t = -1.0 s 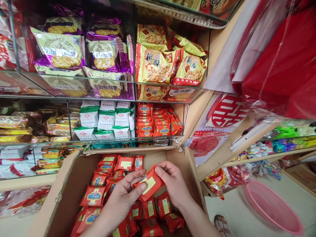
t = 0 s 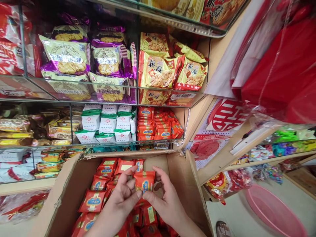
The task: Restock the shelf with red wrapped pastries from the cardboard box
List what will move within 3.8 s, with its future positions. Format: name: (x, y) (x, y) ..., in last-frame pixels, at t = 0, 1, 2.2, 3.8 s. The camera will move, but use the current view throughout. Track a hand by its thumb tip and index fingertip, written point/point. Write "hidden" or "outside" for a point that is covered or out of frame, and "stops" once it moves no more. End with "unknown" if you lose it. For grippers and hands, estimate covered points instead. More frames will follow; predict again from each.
red wrapped pastry: (145, 182) (157, 130) (164, 133) (164, 133)
red wrapped pastry: (165, 212) (165, 212) (149, 214) (149, 190)
left hand: (143, 188)/(136, 164) (123, 192)/(122, 177) unknown
right hand: (147, 191)/(151, 168) (151, 132)/(151, 129) (158, 227)/(153, 206) (155, 186)/(156, 182)

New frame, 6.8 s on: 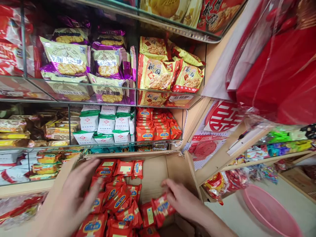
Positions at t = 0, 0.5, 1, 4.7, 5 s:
red wrapped pastry: (162, 207) (143, 186) (142, 200) hidden hidden
left hand: (103, 177)/(101, 158) (141, 185)/(139, 180) (145, 201)/(146, 192) (95, 164)/(87, 152) (95, 164)/(87, 152)
right hand: (168, 194)/(160, 188) (151, 184)/(150, 173) (149, 199)/(147, 192) unknown

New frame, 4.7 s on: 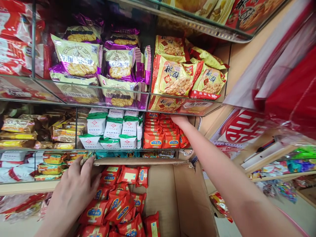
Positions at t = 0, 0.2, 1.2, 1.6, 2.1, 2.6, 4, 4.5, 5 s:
red wrapped pastry: (153, 226) (153, 226) (160, 193) (149, 195) (144, 192) (147, 193) hidden hidden hidden
left hand: (100, 171)/(92, 156) (99, 171)/(92, 157) (121, 189)/(122, 167) (149, 199)/(149, 183) (143, 198)/(137, 171) (148, 205)/(144, 183) (136, 217)/(137, 203) (137, 221)/(139, 207) (140, 230)/(145, 221)

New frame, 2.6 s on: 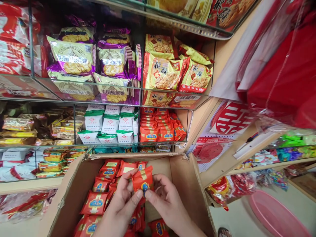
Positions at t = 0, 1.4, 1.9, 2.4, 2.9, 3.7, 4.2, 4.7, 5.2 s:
red wrapped pastry: (127, 169) (127, 169) (127, 169) (127, 169) (127, 169) (130, 180) (137, 179) (168, 135) hidden
left hand: (143, 189)/(139, 172) (134, 202)/(134, 191) (134, 205)/(136, 195) (138, 214)/(142, 207) (121, 203)/(126, 195) (127, 185)/(127, 173) (132, 185)/(126, 171) (106, 178)/(107, 167) (96, 169)/(89, 153)
right hand: (146, 192)/(148, 180) (150, 112)/(151, 104) unknown

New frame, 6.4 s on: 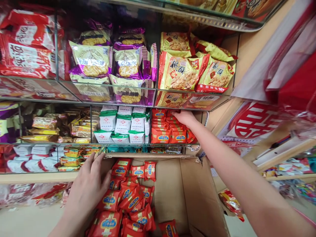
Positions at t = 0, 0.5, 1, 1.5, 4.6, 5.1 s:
red wrapped pastry: (143, 218) (140, 221) (150, 212) (159, 185) hidden hidden
red wrapped pastry: (169, 230) (169, 230) (169, 230) (169, 230) (174, 215) (170, 190)
left hand: (110, 169)/(104, 152) (109, 171)/(103, 154) (129, 193)/(134, 177) (153, 181)/(148, 173) (147, 210)/(151, 198) (165, 189)/(159, 182)
right hand: (172, 110)/(172, 107) outside/(139, 209) (151, 217)/(148, 204) (167, 178)/(171, 185) (174, 202)/(171, 208) (180, 180)/(174, 179)

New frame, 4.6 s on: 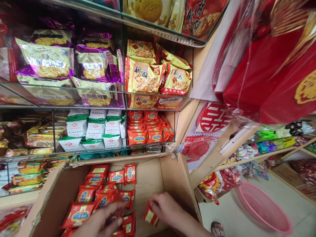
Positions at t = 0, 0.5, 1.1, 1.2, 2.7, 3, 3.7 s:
red wrapped pastry: (151, 214) (142, 190) (130, 189) (132, 190) (175, 141) (172, 132) (156, 133)
left hand: (123, 216)/(129, 203) (138, 190)/(135, 184) (126, 191)/(121, 173) (127, 190)/(121, 170) (85, 172)/(90, 164) unknown
right hand: (153, 202)/(149, 208) (154, 178)/(151, 179) (142, 216)/(135, 210) (148, 199)/(148, 187) (181, 144)/(183, 133) (177, 135)/(181, 135) (157, 134)/(161, 125)

